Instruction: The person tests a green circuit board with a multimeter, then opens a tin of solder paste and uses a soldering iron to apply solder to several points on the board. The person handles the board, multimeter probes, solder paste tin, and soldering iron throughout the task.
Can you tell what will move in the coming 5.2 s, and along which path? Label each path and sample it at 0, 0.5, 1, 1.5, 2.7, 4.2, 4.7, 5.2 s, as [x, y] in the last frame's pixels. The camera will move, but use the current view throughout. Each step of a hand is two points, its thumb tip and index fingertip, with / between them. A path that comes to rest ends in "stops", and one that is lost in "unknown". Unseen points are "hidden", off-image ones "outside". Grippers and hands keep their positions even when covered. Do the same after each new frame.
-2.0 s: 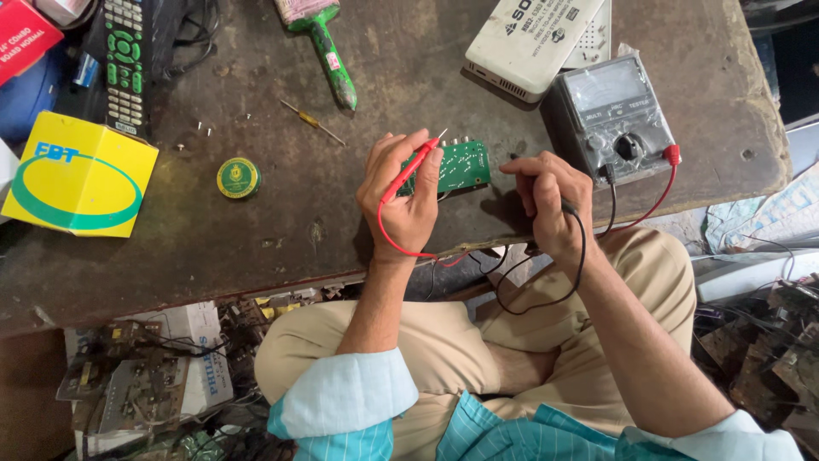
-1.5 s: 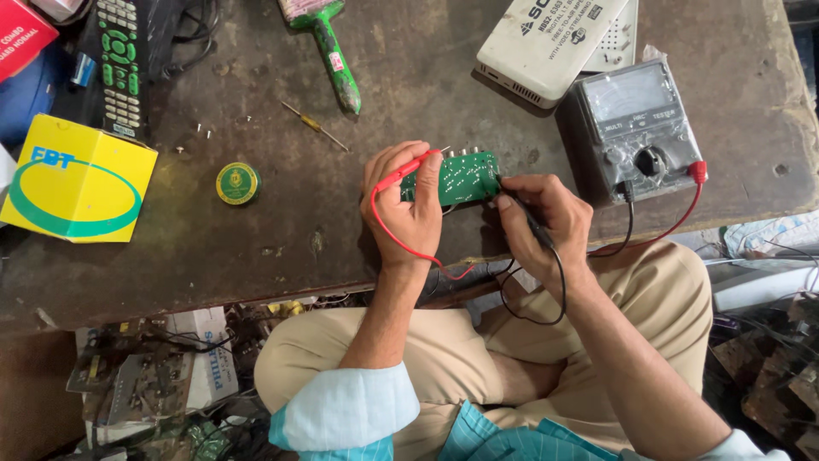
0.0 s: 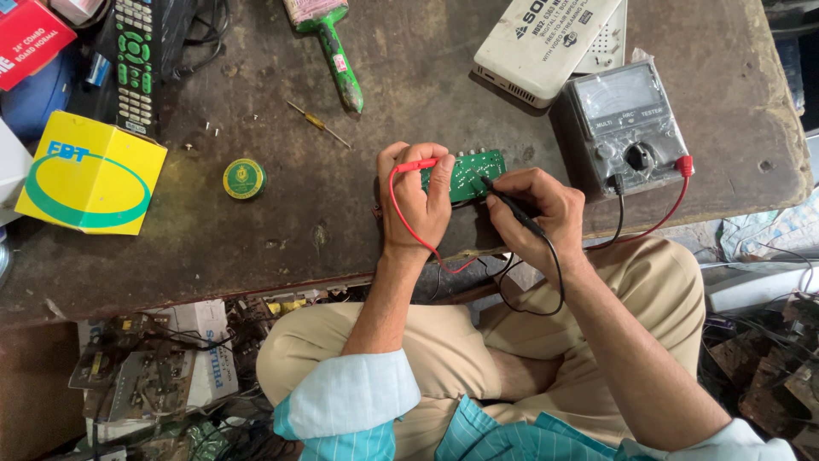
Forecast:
red multimeter probe: [418, 164] [420, 167] [423, 169] [426, 170] [437, 169] [438, 172] [438, 171] [451, 173]
left hand: [452, 158]/[442, 155] [450, 159]/[444, 155] [450, 161]/[446, 155] [451, 164]/[447, 158] [466, 165]/[458, 153] [466, 168]/[460, 157] [468, 167]/[460, 157] [478, 173]/[468, 156]
right hand: [493, 197]/[503, 188] [492, 191]/[499, 183] [487, 198]/[492, 188] [489, 202]/[495, 192] [501, 193]/[506, 189] [493, 197]/[499, 191] [493, 198]/[499, 190] [510, 189]/[516, 187]

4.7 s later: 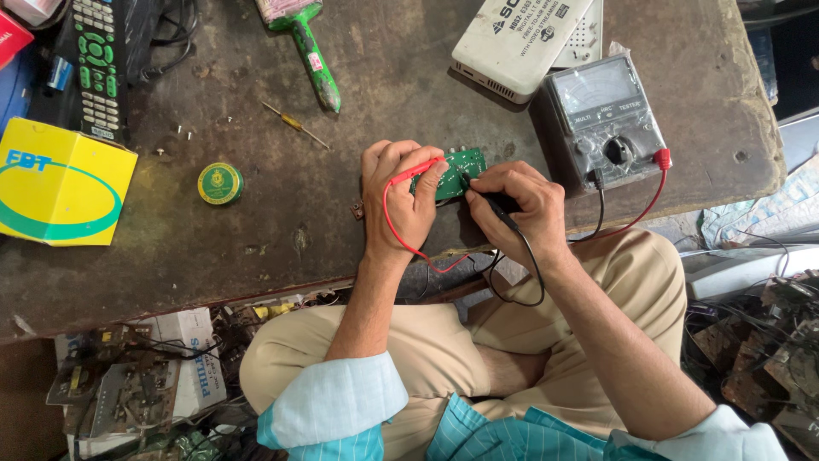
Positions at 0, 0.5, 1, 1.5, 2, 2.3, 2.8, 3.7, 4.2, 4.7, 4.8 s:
red multimeter probe: [417, 169] [430, 170] [435, 174] [434, 174] [434, 176] [408, 169] [400, 168] stops
left hand: [447, 164]/[439, 154] [457, 169]/[447, 152] [462, 173]/[452, 155] [460, 173]/[451, 155] [461, 174]/[451, 158] [438, 159]/[430, 151] stops
right hand: [474, 194]/[479, 186] [491, 184]/[496, 182] [488, 186]/[495, 183] [484, 188]/[488, 184] [481, 188]/[484, 186] [482, 188]/[486, 184] [483, 188]/[487, 184] [482, 189]/[486, 184] [483, 188]/[487, 184] [478, 189]/[484, 186] [474, 194]/[481, 188]

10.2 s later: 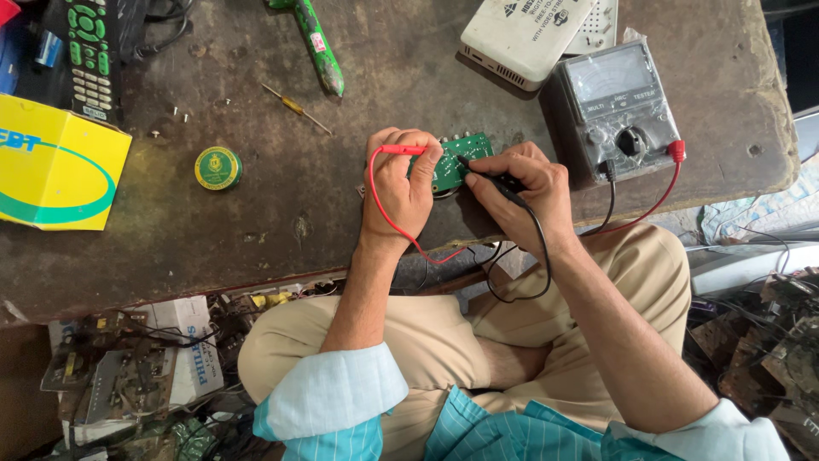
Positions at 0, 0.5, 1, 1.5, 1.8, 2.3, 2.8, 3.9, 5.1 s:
red multimeter probe: [404, 150] [406, 150] [397, 147] [417, 152] [418, 153] [421, 154] [409, 146] [413, 149] [421, 144]
black multimeter probe: [499, 184] [500, 185] [514, 180] [512, 179] [511, 176] [508, 178] [513, 181] [513, 181] [517, 187]
left hand: [440, 146]/[433, 145] [439, 146]/[433, 147] [436, 144]/[432, 146] [452, 148]/[444, 143] [454, 151]/[446, 142] [453, 152]/[446, 143] [447, 140]/[441, 139] [448, 141]/[443, 138] [457, 139]/[448, 135]
right hand: [473, 180]/[476, 166] [473, 181]/[476, 166] [488, 170]/[489, 158] [489, 171]/[492, 157] [487, 171]/[488, 158] [485, 173]/[486, 159] [487, 172]/[495, 169] [486, 169]/[496, 171] [493, 174]/[503, 172]

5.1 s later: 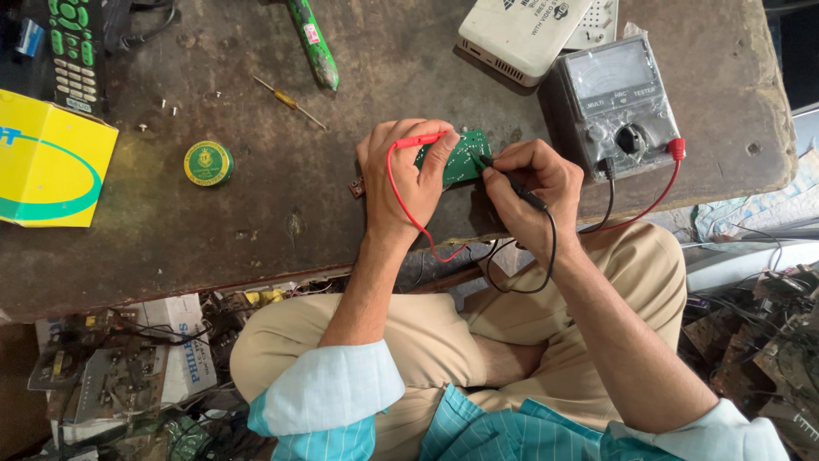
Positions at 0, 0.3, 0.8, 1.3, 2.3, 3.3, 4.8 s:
green circuit board: [459, 158] [458, 158] [458, 158] [456, 159] [456, 157] [435, 165] [438, 164]
red multimeter probe: [418, 140] [426, 138] [430, 140] [422, 132] [425, 136] [381, 157] [381, 152]
black multimeter probe: [516, 184] [515, 185] [514, 179] [515, 179] [514, 173] [516, 172] [499, 178]
left hand: [456, 136]/[446, 131] [460, 134]/[448, 133] [459, 138]/[450, 134] [455, 132]/[447, 130] [459, 140]/[449, 138] [414, 148]/[407, 143] [419, 151]/[412, 149]
right hand: [492, 171]/[502, 169] [490, 170]/[501, 170] [489, 163]/[498, 163] [490, 165]/[499, 166] [488, 160]/[493, 159] [492, 167]/[496, 154] [481, 176]/[483, 164]

